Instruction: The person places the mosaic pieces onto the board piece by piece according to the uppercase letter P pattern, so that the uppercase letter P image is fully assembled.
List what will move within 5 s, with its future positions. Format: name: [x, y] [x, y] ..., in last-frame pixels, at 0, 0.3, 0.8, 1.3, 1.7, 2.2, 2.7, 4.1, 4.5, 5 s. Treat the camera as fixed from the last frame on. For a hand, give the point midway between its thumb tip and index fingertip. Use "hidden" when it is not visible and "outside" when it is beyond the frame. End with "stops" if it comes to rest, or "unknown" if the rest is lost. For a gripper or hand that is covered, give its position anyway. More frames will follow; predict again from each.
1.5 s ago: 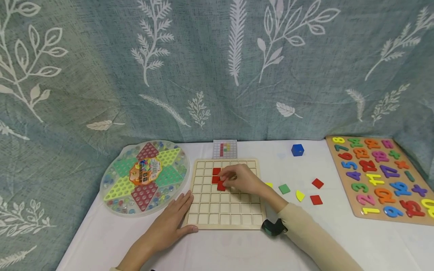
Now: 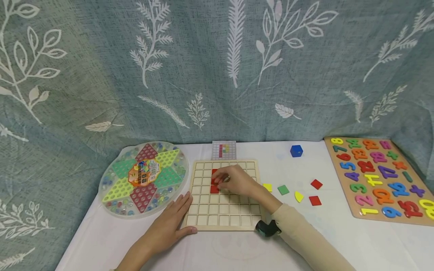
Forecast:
red square tile: [316, 184] [316, 184] [316, 184] [316, 184] [316, 184] [316, 184] [317, 186] [283, 178] [270, 179] [253, 182]
right hand: [206, 181] [216, 175] [241, 169] [274, 168] [293, 173] [305, 181] [304, 183] [274, 174] [262, 173] [244, 176]

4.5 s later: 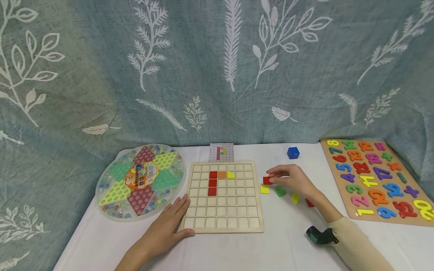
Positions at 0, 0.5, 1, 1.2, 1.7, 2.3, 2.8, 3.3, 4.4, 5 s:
red square tile: [267, 181] [250, 184] [230, 187] [223, 190] [212, 197] [211, 200] stops
right hand: [259, 175] [242, 178] [222, 182] [215, 184] [204, 192] [203, 193] [203, 193] [211, 190] [263, 180] [296, 190]

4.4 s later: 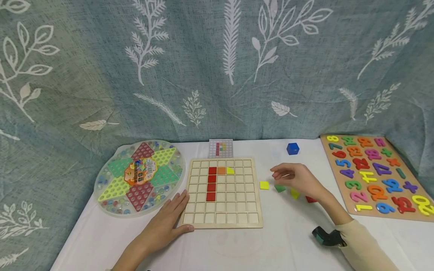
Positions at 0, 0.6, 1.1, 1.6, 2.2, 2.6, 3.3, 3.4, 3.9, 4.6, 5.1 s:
red square tile: [311, 199] [311, 199] [311, 198] [310, 195] [291, 187] [272, 189] [241, 197] [234, 197] [214, 203] [210, 207] [210, 207]
right hand: [263, 176] [296, 185] [295, 193] [297, 188] [280, 179] [262, 182] [232, 189] [227, 190] [207, 196] [201, 200] [201, 200]

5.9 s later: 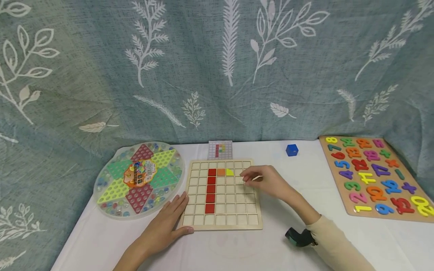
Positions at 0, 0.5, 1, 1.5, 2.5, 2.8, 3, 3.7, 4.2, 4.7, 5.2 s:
green square tile: [279, 189] [279, 189] [279, 190] [279, 190] [251, 190] [242, 190] [236, 189] [221, 188] stops
right hand: [234, 179] [255, 180] [266, 185] [266, 184] [239, 183] [230, 183] [223, 182] [209, 182] [209, 184] [215, 182] [244, 176]

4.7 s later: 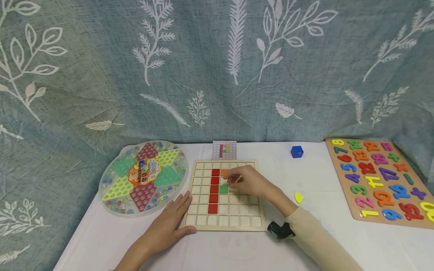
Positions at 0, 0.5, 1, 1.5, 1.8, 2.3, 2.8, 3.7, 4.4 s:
yellow quarter-circle tile: [298, 197] [298, 197] [298, 197] [299, 197] [296, 197] [292, 194] [285, 187] [261, 184] [239, 187]
right hand: [218, 181] [248, 176] [276, 181] [282, 193] [280, 194] [277, 191] [270, 183] [250, 176] [229, 180]

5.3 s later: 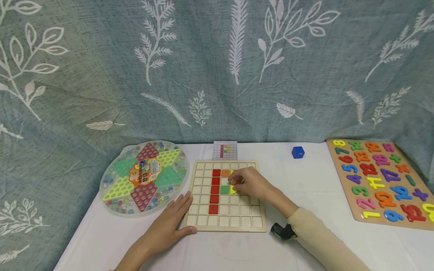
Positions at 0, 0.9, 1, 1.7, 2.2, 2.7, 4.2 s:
yellow square tile: [268, 189] [268, 189] [268, 189] [268, 188] [267, 189] [264, 184] [234, 181]
right hand: [221, 183] [232, 178] [238, 177] [255, 184] [254, 182] [250, 176] [224, 173]

